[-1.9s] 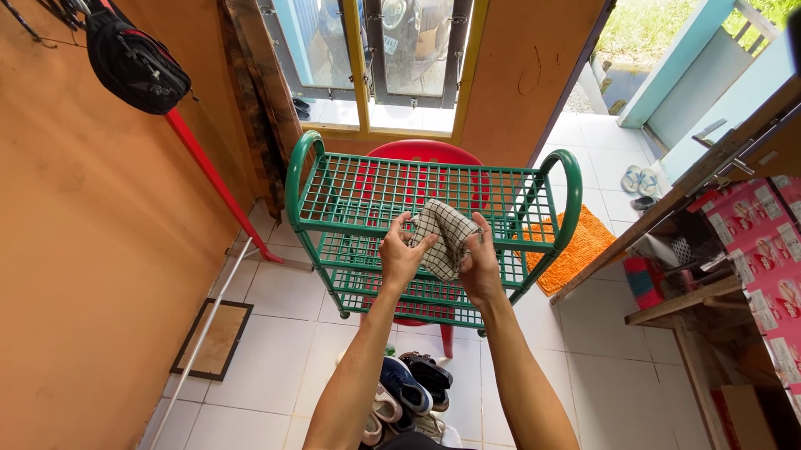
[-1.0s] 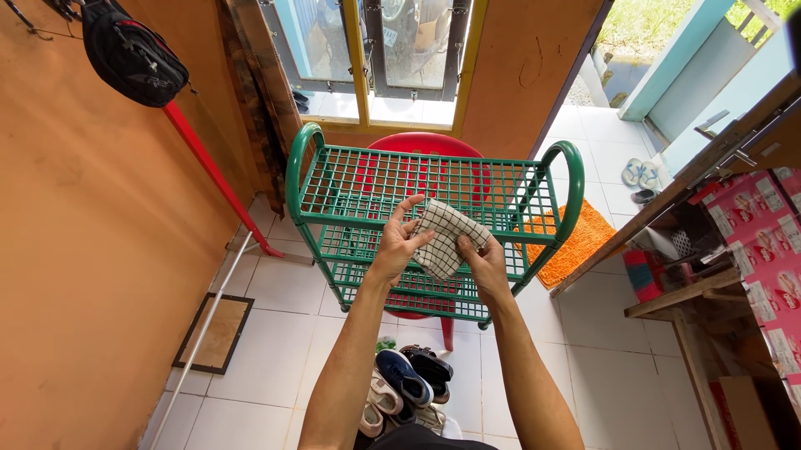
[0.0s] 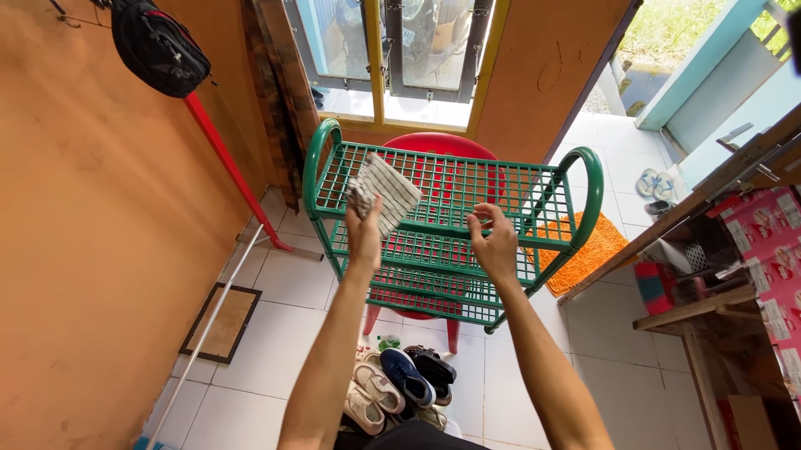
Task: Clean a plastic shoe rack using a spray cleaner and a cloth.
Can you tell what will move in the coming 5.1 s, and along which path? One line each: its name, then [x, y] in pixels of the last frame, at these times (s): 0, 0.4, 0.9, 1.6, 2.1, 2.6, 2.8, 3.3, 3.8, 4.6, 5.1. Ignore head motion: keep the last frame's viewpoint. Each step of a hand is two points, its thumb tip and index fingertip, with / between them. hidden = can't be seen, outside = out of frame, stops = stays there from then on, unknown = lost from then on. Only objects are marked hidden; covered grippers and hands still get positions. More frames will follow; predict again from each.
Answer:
white checkered cloth: [383, 194] [302, 119] [330, 124] [319, 138] [306, 175] [311, 159] [316, 139] [327, 117] [336, 117] [334, 116] [318, 131]
left hand: [380, 201]/[370, 189] [311, 137]/[288, 102] [353, 142]/[330, 114] [328, 158]/[318, 132] [320, 192]/[296, 169] [323, 175]/[299, 145] [324, 155]/[309, 124] [326, 129]/[322, 109] [330, 129]/[327, 118] [333, 123]/[328, 108] [322, 147]/[310, 118]
right hand: [470, 217]/[474, 212] [471, 228]/[478, 216] [473, 228]/[479, 217] [469, 228]/[482, 212] stops

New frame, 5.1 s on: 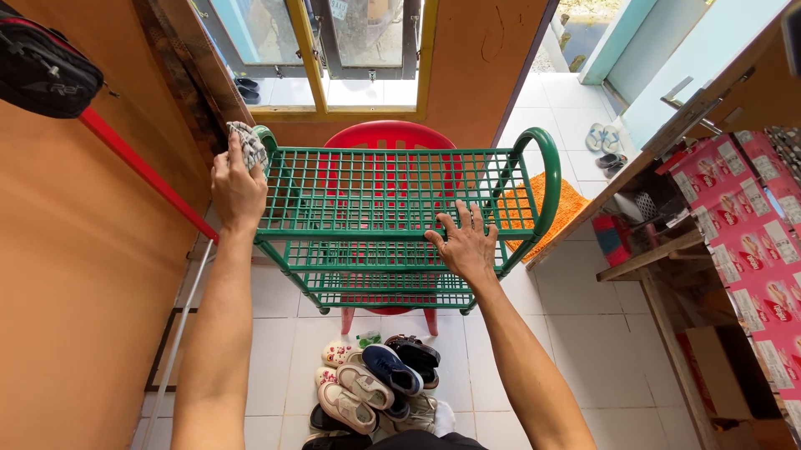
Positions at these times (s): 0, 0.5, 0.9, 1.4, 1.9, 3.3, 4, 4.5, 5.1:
white checkered cloth: [248, 145] [238, 184] [240, 205] [240, 173] [248, 139] [262, 120] [246, 139] [235, 172] [234, 207]
left hand: [257, 163]/[236, 132] [254, 200]/[221, 178] [257, 219]/[221, 203] [258, 189]/[222, 156] [259, 157]/[233, 126] [261, 124]/[250, 119] [251, 153]/[234, 124] [247, 189]/[217, 159] [248, 229]/[215, 202]

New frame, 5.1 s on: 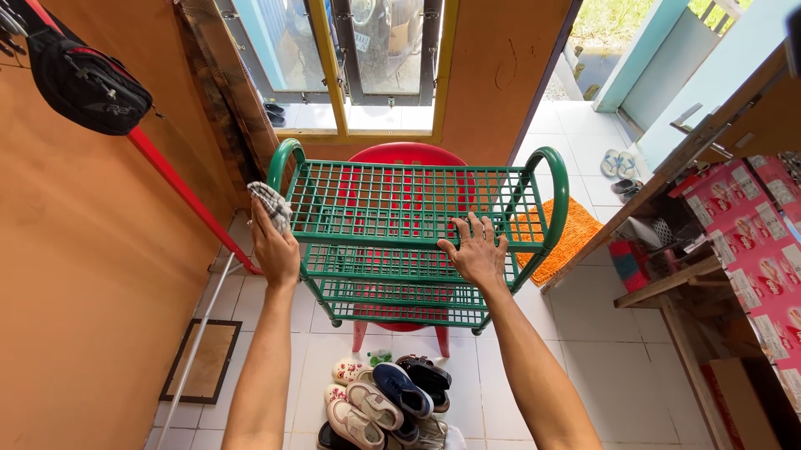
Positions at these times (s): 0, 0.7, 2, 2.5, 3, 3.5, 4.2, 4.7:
white checkered cloth: [270, 205] [316, 213] [433, 234] [451, 233] [433, 239] [437, 253] [463, 288] [463, 292]
left hand: [281, 226]/[255, 199] [322, 226]/[328, 206] [426, 243]/[434, 222] [439, 246]/[443, 219] [436, 245]/[431, 229] [435, 250]/[439, 247] [485, 329]/[425, 256] [439, 280]/[450, 280]
right hand: [440, 241]/[454, 220] [440, 241]/[454, 222] [444, 245]/[458, 224] [449, 249]/[461, 221] [449, 242]/[460, 218] [466, 246]/[462, 231] [475, 291]/[467, 285] [481, 294]/[473, 286]

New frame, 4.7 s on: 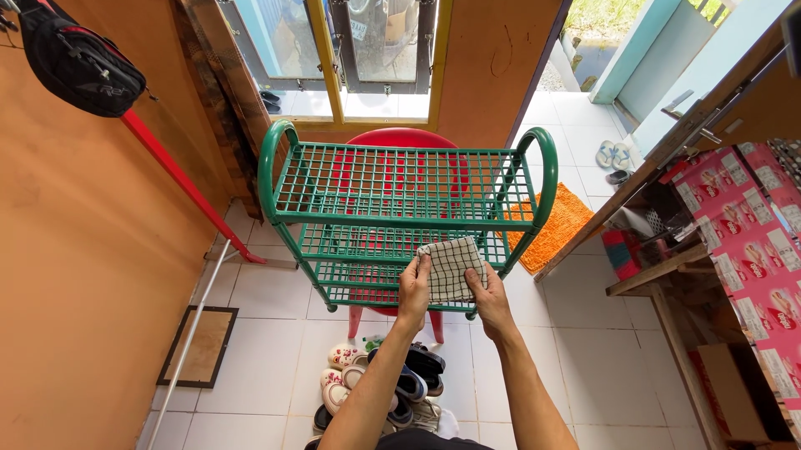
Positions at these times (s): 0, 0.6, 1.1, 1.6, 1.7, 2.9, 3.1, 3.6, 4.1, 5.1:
white checkered cloth: [452, 269] [459, 273] [454, 285] [459, 288] [460, 287] [458, 287] [452, 289] [454, 293] [462, 294] [489, 249]
left hand: [428, 256]/[439, 257] [446, 268]/[437, 279] [443, 270]/[453, 267] [443, 269]/[461, 268] [446, 271]/[459, 269] [434, 275]/[430, 276] [431, 275]/[428, 274] [433, 281]/[425, 279] [425, 283]/[421, 286] [377, 258]/[365, 246]
right hand: [468, 270]/[461, 263] [470, 277]/[470, 271] [469, 292]/[468, 271] [466, 305]/[465, 274] [477, 291]/[471, 269] [477, 301]/[471, 277] [467, 318]/[463, 280] [462, 313]/[458, 294] [465, 298]/[461, 283] [492, 265]/[496, 235]

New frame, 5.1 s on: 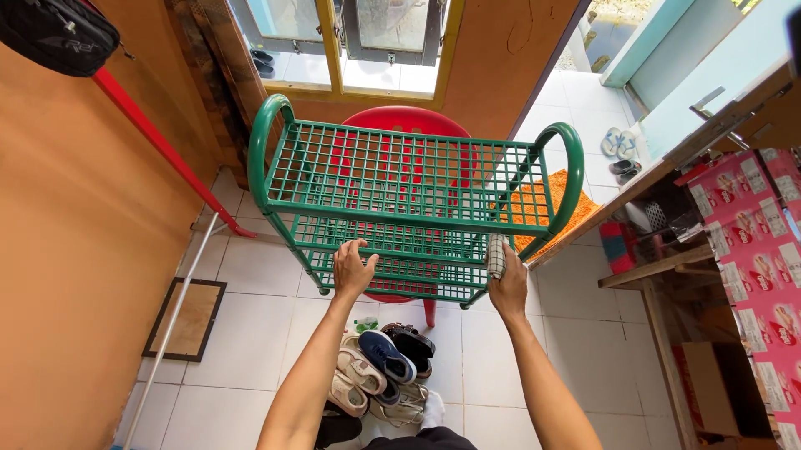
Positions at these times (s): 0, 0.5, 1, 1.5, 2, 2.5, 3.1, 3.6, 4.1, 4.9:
white checkered cloth: [497, 256] [482, 250] [444, 248] [414, 250] [477, 251] [414, 250] [489, 238] [490, 237] [499, 225] [418, 205]
left hand: [376, 257]/[363, 243] [369, 259]/[364, 236] [363, 261]/[368, 240] [359, 261]/[367, 240] [364, 265]/[369, 241] [372, 270]/[378, 243] stops
right hand: [499, 274]/[506, 242] [476, 261]/[478, 237] [435, 262]/[439, 234] [404, 260]/[395, 242] [467, 266]/[467, 237] [405, 264]/[399, 238] [474, 239]/[477, 223] [475, 245]/[489, 221] [483, 231]/[499, 212] [402, 213]/[398, 198]

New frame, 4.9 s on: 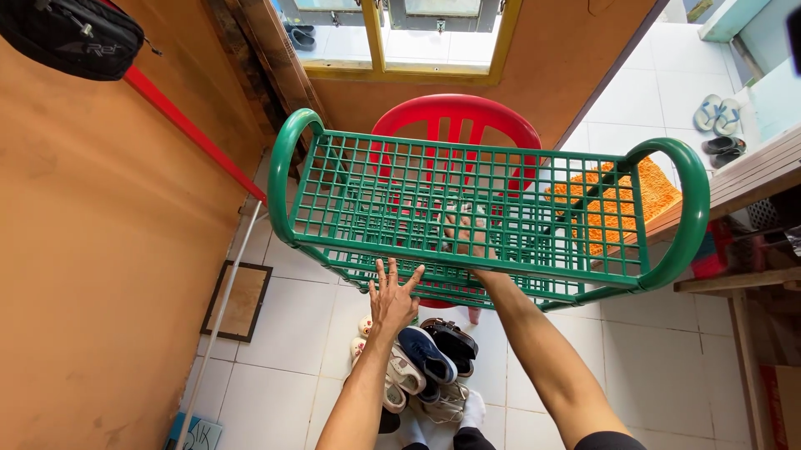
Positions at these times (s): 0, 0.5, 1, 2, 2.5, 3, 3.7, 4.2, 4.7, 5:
white checkered cloth: [469, 228] [557, 225] [460, 248] [509, 272] [482, 286] [555, 275] [559, 247] [458, 264] [537, 284] [514, 280]
right hand: [451, 236]/[446, 218] [538, 229]/[543, 210] [451, 261]/[451, 237] [501, 284]/[496, 255] [477, 298]/[465, 276] [541, 288]/[546, 257] [540, 245]/[552, 231] [455, 278]/[443, 263] [523, 292]/[514, 269] [504, 283]/[503, 261]

